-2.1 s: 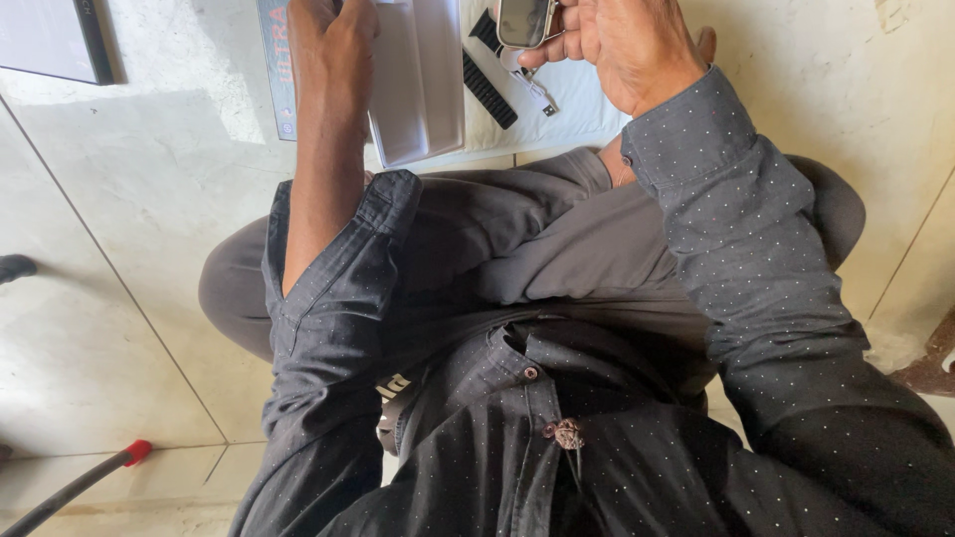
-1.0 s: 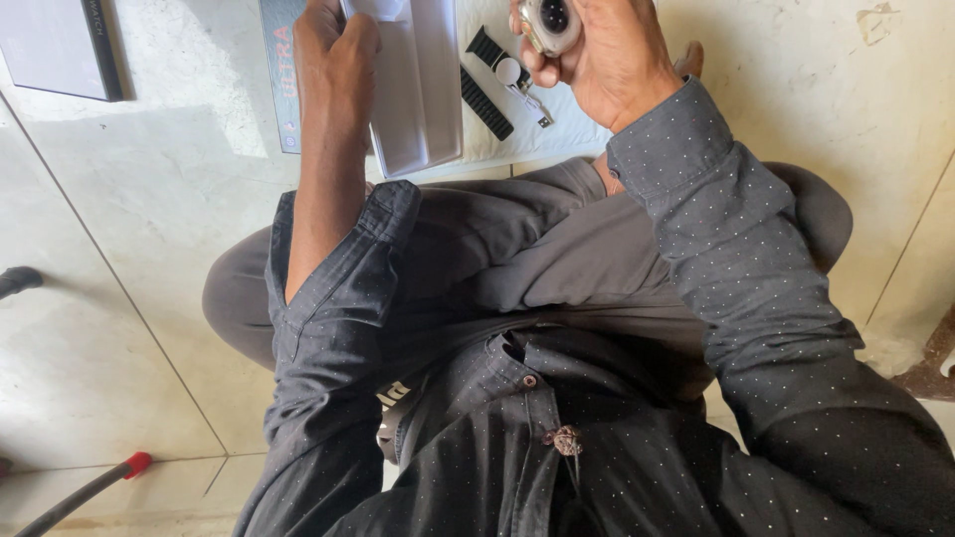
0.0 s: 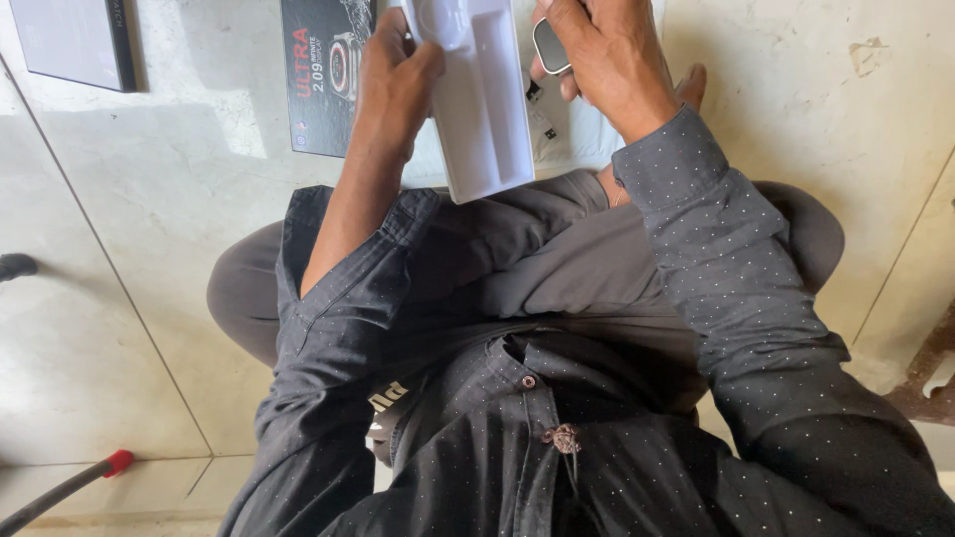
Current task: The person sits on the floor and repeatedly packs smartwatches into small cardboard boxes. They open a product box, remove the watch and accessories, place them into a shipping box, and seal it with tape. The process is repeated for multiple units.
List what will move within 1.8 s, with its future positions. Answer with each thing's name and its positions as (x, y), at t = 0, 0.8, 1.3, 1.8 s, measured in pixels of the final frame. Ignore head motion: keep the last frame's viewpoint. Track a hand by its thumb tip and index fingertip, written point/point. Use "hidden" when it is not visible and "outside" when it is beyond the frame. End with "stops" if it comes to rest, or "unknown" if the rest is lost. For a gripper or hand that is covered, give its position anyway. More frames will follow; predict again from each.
white inner box tray: (476, 92) (521, 119) (478, 87) (482, 88)
silver smartwatch body: (551, 46) (500, 45) (433, 9) (442, 5)
left hand: (435, 51)/(436, 39) (485, 79)/(494, 63) (431, 45)/(446, 18) (434, 46)/(450, 6)
right hand: outside/(544, 12) (501, 33)/(509, 3) outside (506, 20)/outside

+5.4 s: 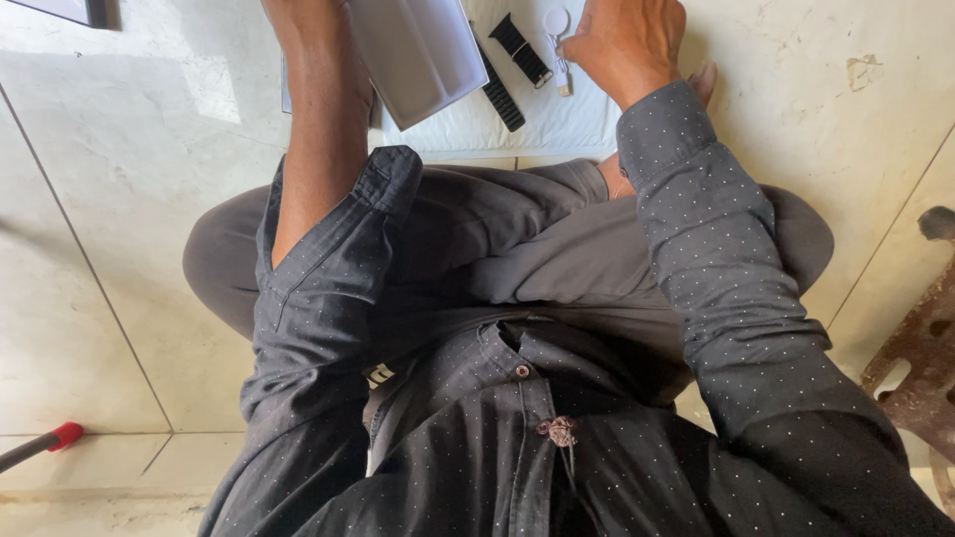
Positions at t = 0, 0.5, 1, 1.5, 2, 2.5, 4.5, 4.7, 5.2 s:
white inner box tray: hidden hidden (415, 31) (468, 19) (484, 19) hidden (403, 28) (396, 27) (469, 51)
white charging cable with puck: (560, 46) (560, 46) (564, 17) (476, 17) (459, 41) hidden (381, 21) (375, 25) (458, 73)
long black watch strap: (498, 91) (498, 91) (498, 91) (498, 91) (498, 91) (498, 91) (474, 77) (504, 33) (471, 48)
right hand: (568, 48)/(590, 43) (577, 39)/(596, 31) (576, 47)/(587, 40) (485, 46)/(497, 25) (474, 60)/(496, 58) (536, 34)/(549, 25) (491, 91)/(509, 68) (510, 31)/(529, 16) (487, 18)/(510, 23)

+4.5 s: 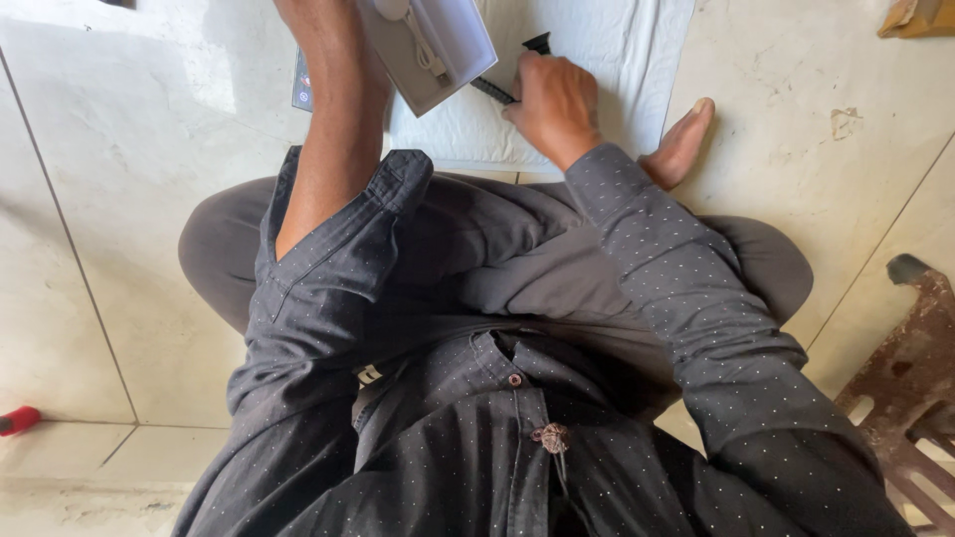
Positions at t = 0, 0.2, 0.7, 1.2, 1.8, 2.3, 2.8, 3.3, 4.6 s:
white inner box tray: (431, 42) (425, 40) (493, 67) (424, 39) (483, 61) (493, 60) (541, 30) (510, 40) (509, 80)
white charging cable with puck: (412, 33) (407, 35) (482, 86) (408, 30) (470, 73) (483, 81) (513, 21) (481, 48) hidden
long black watch strap: (495, 91) (533, 50) (505, 58) (444, 16) (500, 58) (509, 77) (559, 45) (550, 61) hidden
short black strap with buckle: (537, 46) (538, 51) (541, 63) (542, 72) (521, 40) (502, 38) (570, 8) (544, 22) hidden
black ULTRA printed box lid: (303, 84) (303, 84) (303, 84) (303, 84) (303, 84) (303, 84) (343, 29) (468, 25) (587, 33)
left hand: outside outside outside/(435, 28) outside outside/(415, 13) outside/(434, 19) (399, 27)/outside outside (514, 20)/outside
right hand: (504, 108)/(523, 89) (532, 53)/(550, 42) (516, 37)/(536, 44) (544, 72)/(568, 68) (526, 28)/(539, 16) (511, 38)/(534, 14) outside (545, 15)/outside (513, 56)/(519, 56)

